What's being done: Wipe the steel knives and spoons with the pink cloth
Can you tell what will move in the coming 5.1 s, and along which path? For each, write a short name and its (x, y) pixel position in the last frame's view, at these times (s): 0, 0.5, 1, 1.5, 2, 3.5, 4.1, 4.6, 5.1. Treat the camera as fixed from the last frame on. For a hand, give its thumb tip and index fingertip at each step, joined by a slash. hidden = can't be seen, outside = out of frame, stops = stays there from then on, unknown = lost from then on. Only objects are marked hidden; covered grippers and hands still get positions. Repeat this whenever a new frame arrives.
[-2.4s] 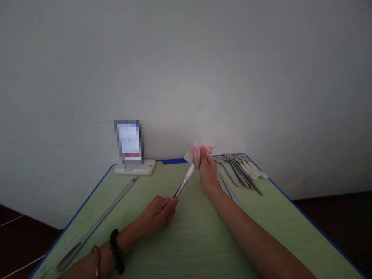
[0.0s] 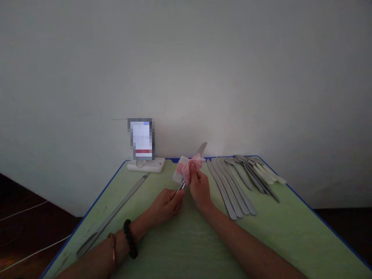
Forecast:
steel table knife: (187, 177) (199, 180) (196, 179) (191, 176) (200, 180) (194, 177) (205, 171) (201, 167) (196, 161)
pink and white cloth: (188, 167) (211, 153) (201, 159) (191, 167) (211, 157) hidden (217, 151) (203, 160) (192, 158)
left hand: (186, 190)/(176, 210) (190, 198)/(177, 215) (189, 197)/(178, 210) (187, 192)/(175, 212) (189, 198)/(175, 215) (188, 193)/(175, 215) (188, 194)/(184, 208) (189, 195)/(183, 204) (164, 158)/(163, 174)
right hand: (192, 162)/(191, 182) (216, 149)/(209, 163) (205, 153)/(200, 165) (197, 160)/(194, 180) (220, 145)/(214, 162) unknown

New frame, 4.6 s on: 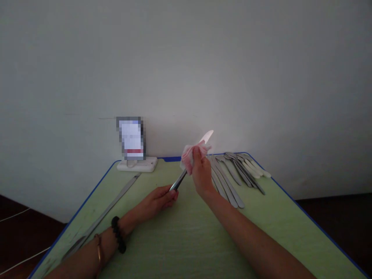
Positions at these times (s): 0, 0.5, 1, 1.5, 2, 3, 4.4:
steel table knife: (191, 164) (185, 157) (153, 168) (130, 150) (138, 153) (118, 154) (113, 153)
pink and white cloth: (193, 156) (181, 155) (152, 172) (176, 169) (181, 182) (174, 179) (174, 176)
left hand: (179, 191)/(174, 201) (152, 156)/(153, 171) (131, 119)/(135, 116) (71, 123)/(65, 113) (90, 117)/(84, 141) (62, 117)/(55, 143) (57, 120)/(59, 148)
right hand: (197, 145)/(192, 164) (175, 145)/(180, 158) (143, 165)/(150, 174) (168, 168)/(178, 174) (171, 180)/(186, 186) (164, 178)/(183, 185) (159, 175)/(181, 185)

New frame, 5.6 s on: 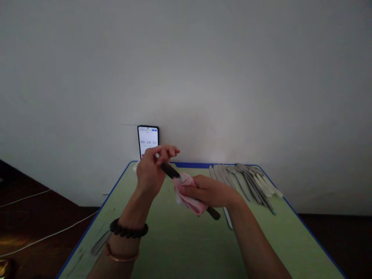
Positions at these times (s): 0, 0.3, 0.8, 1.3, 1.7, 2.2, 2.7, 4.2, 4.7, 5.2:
steel table knife: (180, 180) (199, 170) (207, 166) (213, 169) (209, 164) (203, 171) (211, 171) (191, 184) (190, 186) (195, 183)
pink and white cloth: (189, 194) (196, 170) (215, 155) (229, 156) (215, 155) (212, 161) (228, 158) (199, 165) (197, 166) (208, 162)
left hand: (159, 146)/(158, 163) (170, 149)/(180, 150) (205, 179)/(196, 191) (206, 178)/(191, 190) (198, 175)/(184, 188) (196, 184)/(184, 195) (200, 187)/(188, 198) (187, 196)/(184, 210) (185, 193)/(176, 210) (186, 194)/(177, 212)
right hand: (178, 189)/(191, 201) (192, 161)/(193, 179) (221, 144)/(209, 154) (238, 143)/(226, 154) (225, 143)/(212, 152) (222, 148)/(213, 160) (237, 144)/(227, 156) (203, 153)/(193, 166) (202, 156)/(192, 170) (210, 151)/(201, 163)

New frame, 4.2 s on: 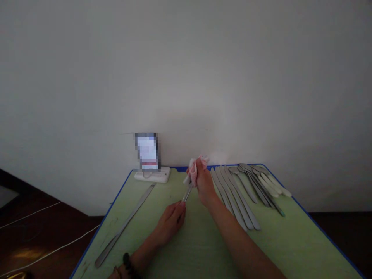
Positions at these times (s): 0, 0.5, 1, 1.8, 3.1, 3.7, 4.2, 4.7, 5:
steel table knife: (189, 190) (188, 192) (193, 188) (197, 188) (188, 187) (182, 183) (187, 186) (190, 190) (194, 192)
pink and white cloth: (196, 169) (194, 171) (204, 166) (206, 165) (193, 168) (191, 161) (191, 167) (195, 169) (204, 166)
left hand: (186, 202)/(185, 216) (183, 199)/(176, 217) (185, 200)/(177, 219) (189, 204)/(182, 221) (184, 198)/(181, 216) (179, 194)/(177, 210) (185, 201)/(181, 216) (187, 205)/(183, 219) (188, 207)/(183, 222)
right hand: (199, 157)/(190, 171) (198, 160)/(190, 175) (206, 154)/(198, 167) (210, 152)/(199, 166) (193, 160)/(188, 168) (198, 159)/(194, 159) (195, 160)/(193, 163) (202, 161)/(192, 166) (212, 156)/(198, 166)

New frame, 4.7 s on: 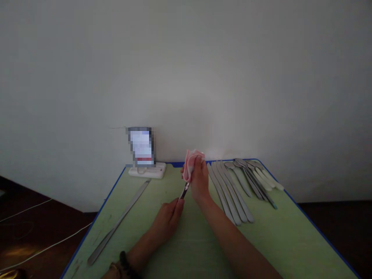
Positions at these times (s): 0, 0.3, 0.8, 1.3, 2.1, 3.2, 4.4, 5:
steel table knife: (187, 185) (191, 186) (184, 183) (189, 185) (182, 184) (190, 182) (185, 171) (192, 174)
pink and white cloth: (192, 164) (202, 160) (185, 169) (196, 162) (182, 171) (196, 161) (184, 166) (200, 156)
left hand: (183, 200)/(180, 214) (184, 202)/(180, 217) (182, 194)/(177, 210) (184, 200)/(176, 217) (178, 192)/(174, 211) (183, 200)/(186, 210) (176, 192)/(175, 206) (179, 195)/(175, 211)
right hand: (200, 155)/(189, 161) (211, 150)/(195, 160) (189, 158)/(181, 169) (203, 153)/(188, 158) (183, 162)/(177, 170) (201, 151)/(189, 159) (183, 160)/(174, 168) (198, 151)/(187, 157)

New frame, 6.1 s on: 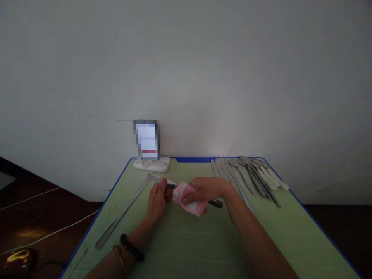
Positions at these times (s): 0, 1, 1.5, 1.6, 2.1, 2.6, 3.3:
steel table knife: (184, 191) (150, 185) (179, 196) (190, 197) (216, 194) (220, 189) (224, 181)
pink and white cloth: (190, 198) (193, 196) (169, 207) stops
left hand: (166, 176)/(164, 190) (126, 159)/(127, 175) (170, 162)/(164, 178) (180, 161)/(173, 176) (214, 172)/(208, 173) (215, 176)/(214, 165) (185, 180)/(185, 185)
right hand: (184, 203)/(196, 205) (194, 200)/(197, 198) (191, 192)/(188, 200) (193, 205)/(191, 212) (217, 202)/(215, 196) (222, 195)/(217, 186) (214, 189)/(213, 186)

